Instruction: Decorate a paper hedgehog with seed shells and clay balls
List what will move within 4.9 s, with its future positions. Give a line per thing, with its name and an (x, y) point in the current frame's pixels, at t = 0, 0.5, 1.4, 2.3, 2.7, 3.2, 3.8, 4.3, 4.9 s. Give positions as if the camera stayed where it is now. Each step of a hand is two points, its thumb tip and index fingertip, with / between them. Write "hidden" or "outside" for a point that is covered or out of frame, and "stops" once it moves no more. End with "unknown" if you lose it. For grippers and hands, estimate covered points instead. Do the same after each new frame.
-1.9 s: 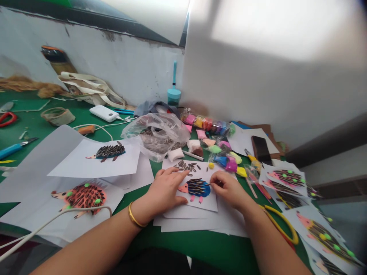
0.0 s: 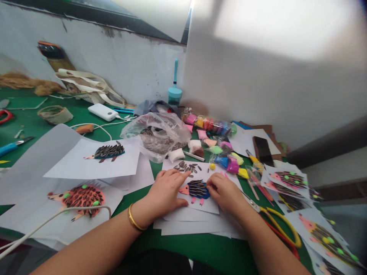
dark sunflower seed shell: hidden hidden (196, 171) (184, 162) (192, 176) (208, 175) (210, 186) (209, 187) (207, 187)
left hand: (188, 202)/(191, 173) (187, 203)/(191, 172) (187, 187)/(188, 169) (178, 171)/(178, 163) (194, 176)/(192, 178) (192, 165)/(189, 171) (183, 168)/(181, 172) stops
right hand: (209, 185)/(208, 188) (209, 185)/(208, 188) (200, 174)/(197, 174) (188, 165)/(186, 167) (196, 179)/(192, 182) (208, 177)/(213, 181) (214, 187)/(214, 189) (212, 188)/(211, 189) (212, 189)/(211, 191)

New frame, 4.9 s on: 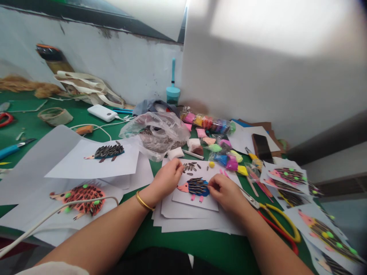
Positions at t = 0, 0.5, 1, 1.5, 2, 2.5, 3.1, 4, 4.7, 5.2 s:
dark sunflower seed shell: hidden hidden hidden hidden hidden (197, 182) (201, 186) (210, 190) stops
left hand: (183, 167)/(181, 171) (183, 167)/(180, 171) (183, 167)/(181, 171) (183, 167)/(181, 172) (183, 168)/(182, 172) (196, 180)/(195, 175) (197, 181)/(199, 176) (191, 208)/(200, 172) (192, 208)/(200, 172) unknown
right hand: (211, 186)/(211, 188) (211, 186)/(210, 189) (211, 186)/(209, 190) (210, 186)/(209, 190) (211, 187)/(210, 189) (201, 189)/(196, 185) (206, 187)/(203, 189) (212, 189)/(214, 193) (210, 189)/(211, 193) (210, 189)/(210, 192)

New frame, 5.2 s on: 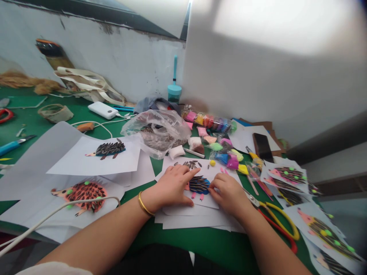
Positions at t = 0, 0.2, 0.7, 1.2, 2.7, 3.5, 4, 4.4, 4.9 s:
dark sunflower seed shell: hidden hidden hidden hidden (204, 182) (210, 191) (208, 191) stops
right hand: (211, 187)/(211, 190) (210, 187)/(211, 190) (210, 187)/(210, 190) (216, 183)/(215, 187) (208, 188)/(203, 185) (214, 191)/(214, 195) (211, 190)/(211, 194) stops

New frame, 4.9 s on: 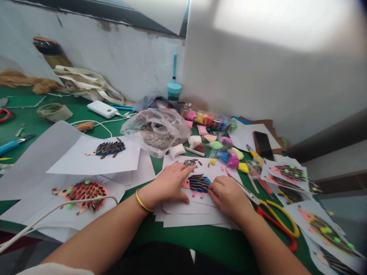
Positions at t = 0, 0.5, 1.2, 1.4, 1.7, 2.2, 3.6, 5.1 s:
dark sunflower seed shell: hidden hidden hidden hidden (194, 161) (206, 180) (209, 176) (208, 177)
left hand: (188, 202)/(197, 167) (190, 202)/(197, 166) (183, 165)/(184, 166) (181, 163)/(182, 165) (191, 162)/(193, 165) (203, 176)/(204, 178) (184, 171)/(192, 165) (180, 168)/(188, 165)
right hand: (209, 187)/(211, 192) (211, 190)/(214, 189) (215, 180)/(215, 184) (215, 180)/(215, 184) (213, 179)/(210, 178) (208, 183)/(207, 185) (211, 176)/(209, 178) (217, 176)/(211, 174)

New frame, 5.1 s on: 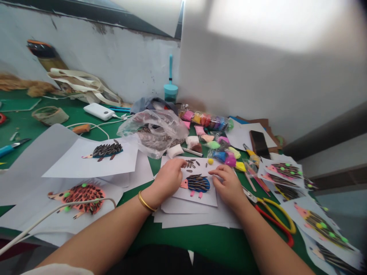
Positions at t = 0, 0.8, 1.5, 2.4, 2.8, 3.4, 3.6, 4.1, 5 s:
dark sunflower seed shell: hidden (178, 164) (179, 163) (196, 168) (204, 178) (210, 175) (213, 175) (208, 178) (207, 178)
left hand: (178, 169)/(186, 165) (175, 164)/(175, 164) (178, 164)/(178, 163) (196, 168)/(196, 173) (202, 178)/(204, 180) (203, 188)/(204, 169) (196, 198)/(200, 164) (191, 198)/(199, 166) (193, 198)/(198, 166)
right hand: (215, 176)/(209, 173) (214, 176)/(207, 174) (213, 176)/(207, 174) (208, 180)/(205, 172) (209, 183)/(206, 180) (214, 177)/(213, 177) (217, 175)/(216, 177) (211, 178)/(209, 181) (209, 178)/(208, 181)

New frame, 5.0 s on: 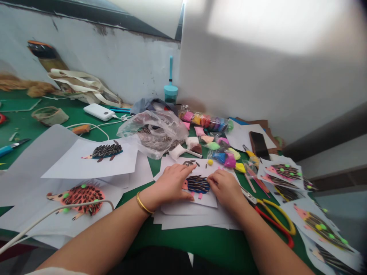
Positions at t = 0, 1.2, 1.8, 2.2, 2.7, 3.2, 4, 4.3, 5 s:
left hand: (192, 199)/(198, 167) (195, 196)/(196, 165) (179, 166)/(184, 160) (180, 166)/(185, 161) (180, 166)/(185, 162) (180, 167)/(185, 162) (180, 167)/(186, 164) (181, 168)/(186, 164) (183, 176)/(192, 174)
right hand: (209, 179)/(208, 182) (211, 176)/(207, 175) (208, 175)/(202, 174) (190, 161)/(189, 162) (194, 159)/(192, 161) (200, 156)/(199, 159) (213, 173)/(203, 172) (210, 171)/(211, 173) (212, 175)/(201, 175)

